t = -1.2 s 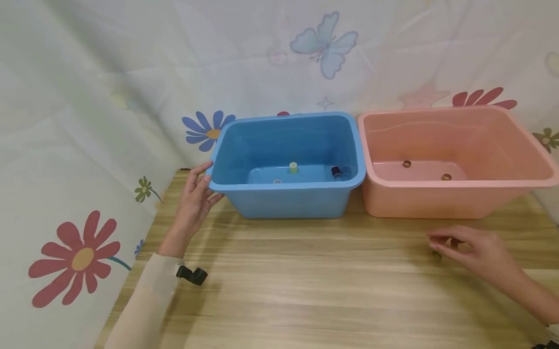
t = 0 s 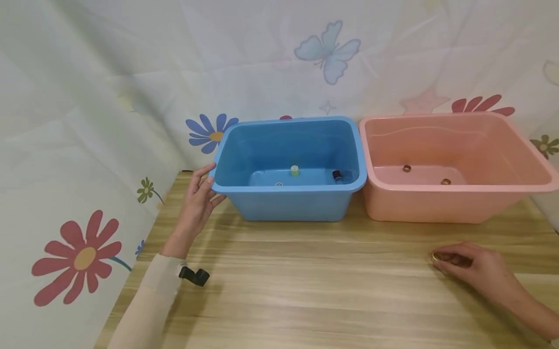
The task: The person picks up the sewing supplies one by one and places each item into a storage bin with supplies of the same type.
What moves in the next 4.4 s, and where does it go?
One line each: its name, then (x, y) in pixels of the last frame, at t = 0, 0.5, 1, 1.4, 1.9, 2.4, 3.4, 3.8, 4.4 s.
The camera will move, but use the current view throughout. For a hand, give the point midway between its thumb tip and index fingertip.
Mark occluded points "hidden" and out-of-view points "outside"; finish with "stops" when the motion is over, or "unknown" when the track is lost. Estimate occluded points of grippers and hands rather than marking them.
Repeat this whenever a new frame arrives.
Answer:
gold ring thimble: (435, 257) (436, 239) (432, 232) (432, 228) (435, 221) (437, 211) (428, 172) (421, 155) (412, 140)
right hand: (426, 256) (426, 241) (424, 234) (425, 231) (423, 223) (430, 212) (421, 179) (417, 161) (408, 143)

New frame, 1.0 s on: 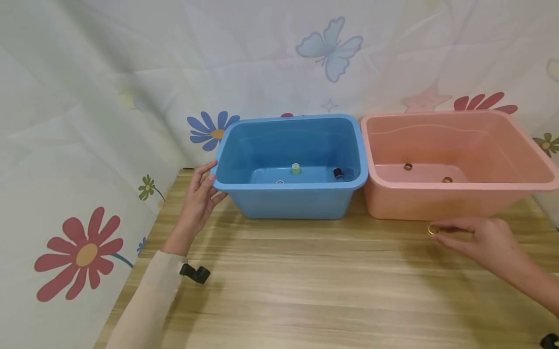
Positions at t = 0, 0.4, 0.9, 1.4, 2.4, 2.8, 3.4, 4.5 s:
gold ring thimble: (433, 230) (434, 226) (437, 219) (439, 209) (430, 170) (423, 153) (414, 138) (406, 139)
right hand: (425, 232) (426, 229) (425, 222) (431, 210) (422, 177) (419, 159) (410, 141) (398, 141)

